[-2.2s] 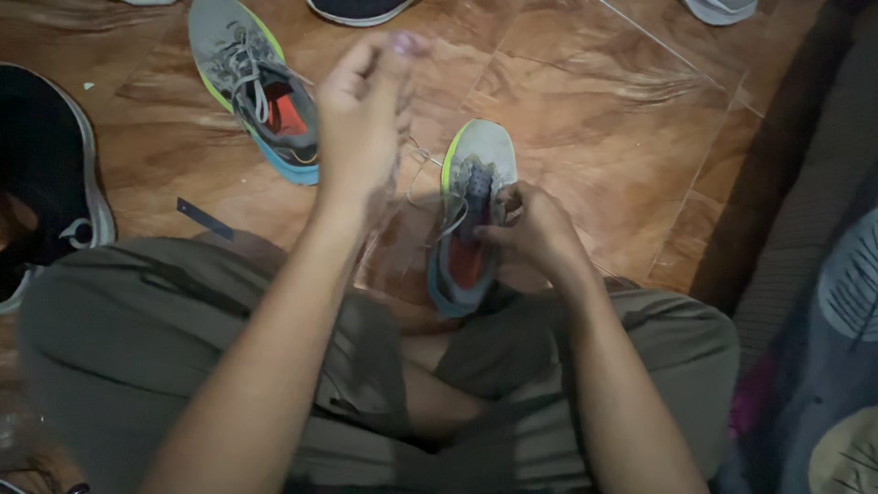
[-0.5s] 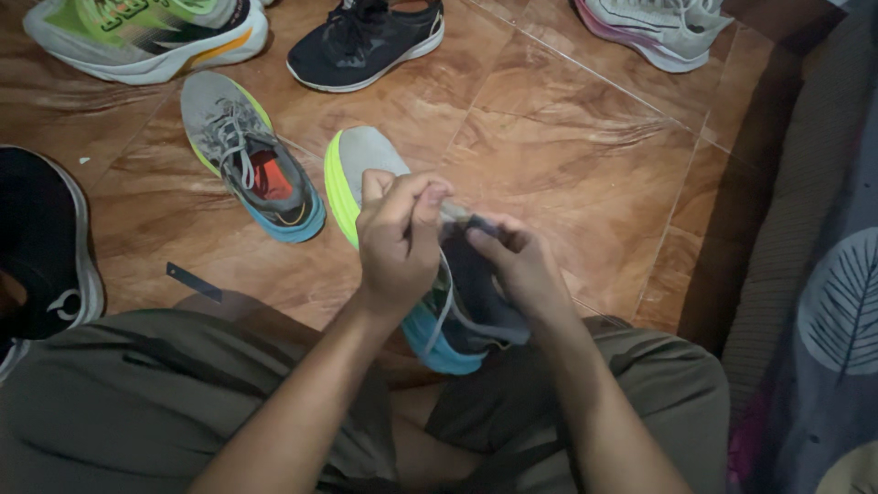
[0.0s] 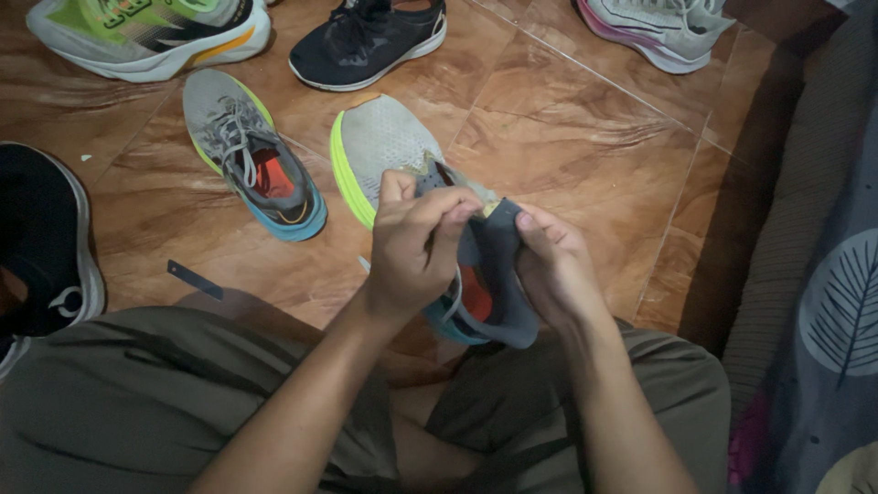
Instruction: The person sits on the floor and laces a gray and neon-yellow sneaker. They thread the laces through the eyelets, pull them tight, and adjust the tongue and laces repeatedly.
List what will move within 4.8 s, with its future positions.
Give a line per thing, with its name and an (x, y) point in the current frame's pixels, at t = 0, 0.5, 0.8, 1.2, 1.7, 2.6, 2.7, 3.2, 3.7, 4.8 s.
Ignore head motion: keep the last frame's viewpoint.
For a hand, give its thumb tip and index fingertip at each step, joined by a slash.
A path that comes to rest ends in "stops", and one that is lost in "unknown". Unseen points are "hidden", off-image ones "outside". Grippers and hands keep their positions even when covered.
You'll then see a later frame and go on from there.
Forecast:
light gray shoelace: (457, 291) (457, 290) (467, 296) (466, 314) (466, 312) (458, 320) (456, 317) (448, 286) (478, 206) (484, 209)
left hand: (467, 201)/(472, 205) (477, 208)/(481, 204) (482, 219)/(484, 219) (492, 234)/(496, 236) (492, 233)/(492, 235) (492, 232)/(494, 234) (494, 225)/(497, 220) (491, 218)/(487, 211) (481, 210)/(478, 201) (483, 214)/(480, 212)
right hand: (525, 214)/(493, 203) (534, 212)/(507, 199) (517, 218)/(502, 218) (500, 233)/(496, 228) (527, 220)/(512, 211) (505, 236)/(494, 225) (506, 232)/(496, 224) (509, 226)/(505, 215) (514, 224)/(508, 215) (500, 227)/(501, 218)

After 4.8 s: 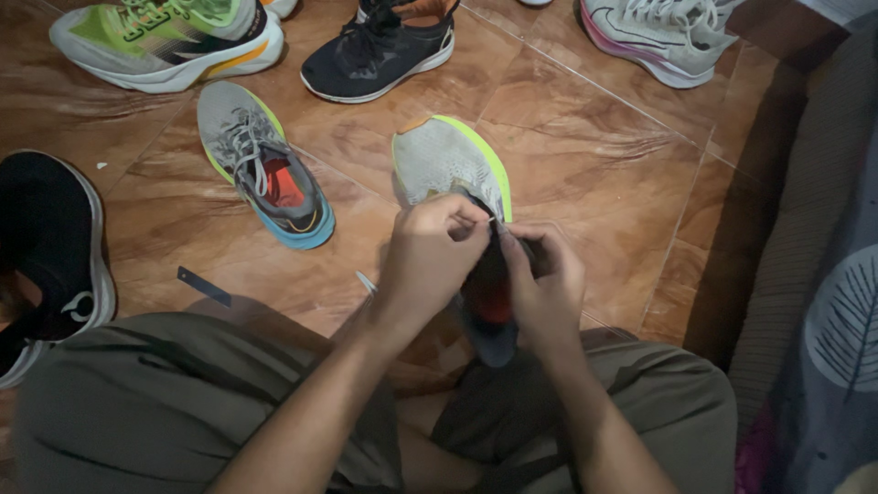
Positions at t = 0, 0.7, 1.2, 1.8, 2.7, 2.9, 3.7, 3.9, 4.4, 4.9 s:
gray and neon-yellow sneaker: (466, 233) (465, 233) (466, 223) (463, 224) (474, 208) (476, 204) (461, 237) (461, 235) (457, 239) (454, 238)
light gray shoelace: (490, 220) (481, 226) (487, 223) (489, 224) (492, 229) (499, 232) (461, 225) (460, 222) (461, 230) (500, 236)
left hand: (489, 224)/(486, 222) (478, 223)/(485, 225) (482, 223)/(489, 219) (483, 224)/(492, 203) (490, 226)/(497, 201) (514, 255)/(513, 211) (491, 252)/(477, 248) (491, 256)/(485, 250) (478, 260)/(472, 254) (478, 257)/(472, 252)
right hand: (505, 237)/(506, 228) (493, 243)/(497, 230) (498, 238)/(523, 221) (496, 237)/(514, 232) (500, 232)/(499, 226) (511, 225)/(511, 223) (521, 219)/(522, 219) (537, 218)/(537, 218) (562, 215)/(564, 217) (611, 209)/(611, 208)

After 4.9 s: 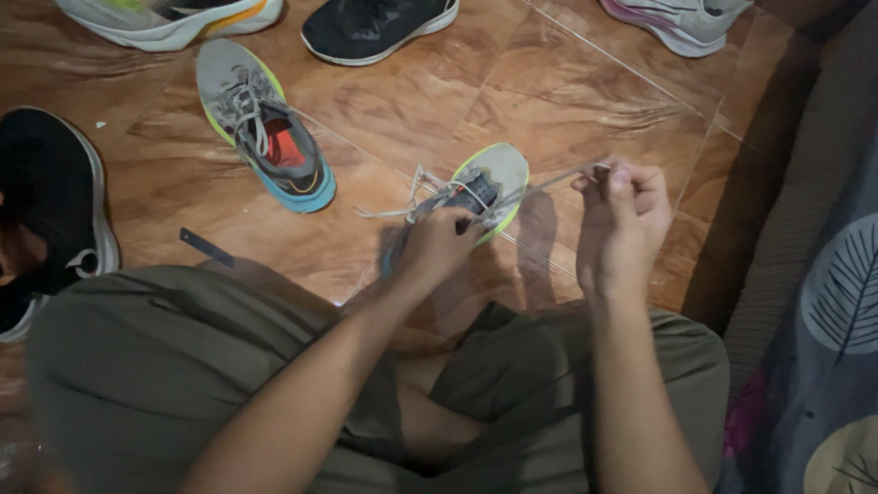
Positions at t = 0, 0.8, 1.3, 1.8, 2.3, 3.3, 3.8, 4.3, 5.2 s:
light gray shoelace: (508, 199) (530, 190) (548, 217) (544, 197) (513, 222) (540, 201) (506, 214) (516, 212) (501, 223)
left hand: (484, 225)/(477, 220) (520, 202)/(525, 184) (519, 235)/(502, 214) (466, 251)/(452, 256) (470, 249)/(455, 243) (466, 247)/(459, 227) stops
right hand: (621, 172)/(621, 171) (558, 201)/(552, 176) (547, 208)/(541, 205) (638, 161)/(636, 164) (571, 208)/(563, 210) (643, 167)/(639, 193) (557, 209)/(573, 185) (554, 201)/(578, 228) (518, 241)/(516, 247)

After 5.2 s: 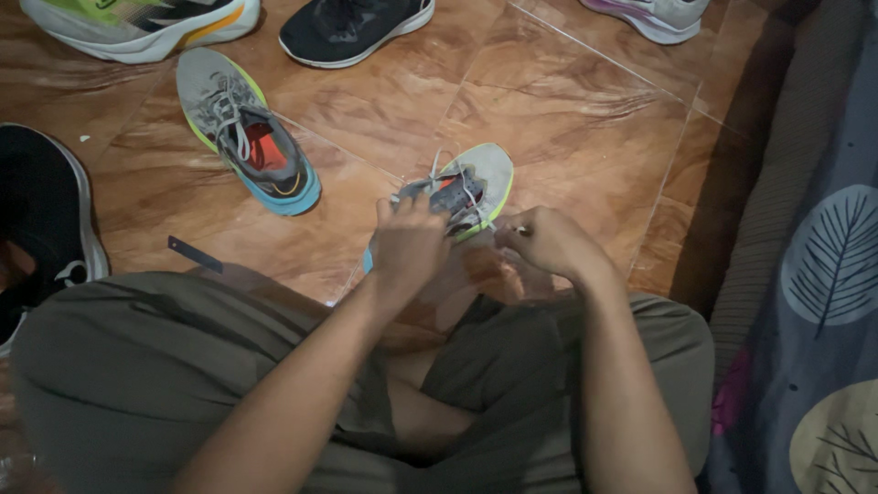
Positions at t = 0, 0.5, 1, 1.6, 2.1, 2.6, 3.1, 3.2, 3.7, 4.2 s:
light gray shoelace: (483, 217) (474, 204) (484, 219) (500, 195) (493, 199) (497, 217) (511, 209) (511, 207) (507, 206) (502, 214)
left hand: (446, 242)/(443, 222) (448, 244)/(442, 225) (447, 242)/(441, 225) (451, 236)/(438, 222) (457, 222)/(438, 216) (450, 226)/(438, 220) (449, 225)/(437, 220) (450, 225)/(437, 218) (448, 200)/(449, 195) (437, 207)/(429, 203)
right hand: (501, 233)/(500, 239) (543, 174)/(553, 200) (512, 240)/(517, 242) (580, 172)/(574, 193) (553, 189)/(562, 191) (554, 247)/(570, 229) (584, 213)/(585, 223) (589, 205)/(589, 218) (572, 208)/(584, 217) (562, 210)/(573, 215)

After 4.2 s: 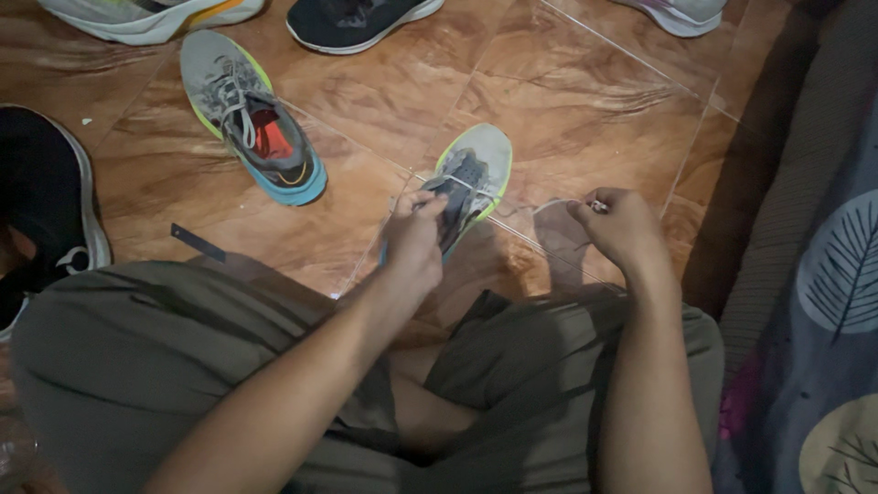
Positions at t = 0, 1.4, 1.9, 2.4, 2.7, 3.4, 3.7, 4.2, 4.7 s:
gray and neon-yellow sneaker: (454, 191) (451, 199) (458, 213) (446, 193) (453, 217) (453, 224) (451, 227) stops
light gray shoelace: (510, 209) (509, 227) (518, 232) (514, 207) (528, 222) (550, 198) (571, 197) (528, 220) (485, 203)
left hand: (444, 200)/(436, 195) (455, 202)/(440, 204) (463, 205)/(463, 201) (453, 196)/(435, 181) (458, 218)/(447, 190) (474, 208)/(456, 205) (467, 204)/(462, 209) (461, 203)/(460, 209) (459, 198)/(459, 211)
right hand: (572, 206)/(584, 212) (551, 218)/(553, 224) (568, 214)/(575, 222) (567, 218)/(570, 226) (564, 224)/(572, 233) (591, 182)/(587, 164) (658, 156)/(652, 133) (572, 199)/(587, 181) (478, 221)/(492, 213)

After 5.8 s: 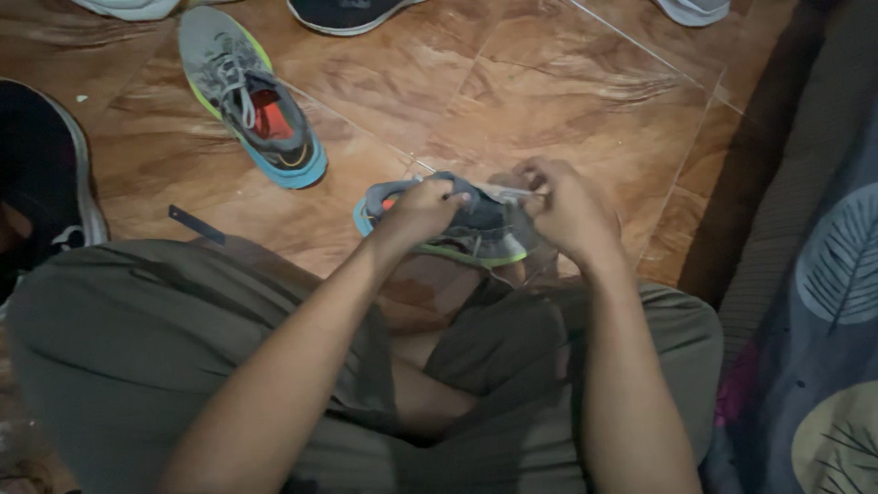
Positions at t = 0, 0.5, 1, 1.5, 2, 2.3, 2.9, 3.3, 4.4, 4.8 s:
light gray shoelace: (510, 196) (488, 199) (515, 186) (482, 235) (500, 196) (520, 189) (504, 180) (503, 205) (491, 211) (474, 229)
right hand: (524, 203)/(516, 177) (511, 202)/(512, 196) (568, 139)/(568, 142) (497, 243)/(489, 231) (542, 165)/(541, 166) (600, 142)/(610, 135) (489, 222)/(478, 216) (535, 168)/(524, 157) (550, 176)/(544, 162) (489, 231)/(459, 215)

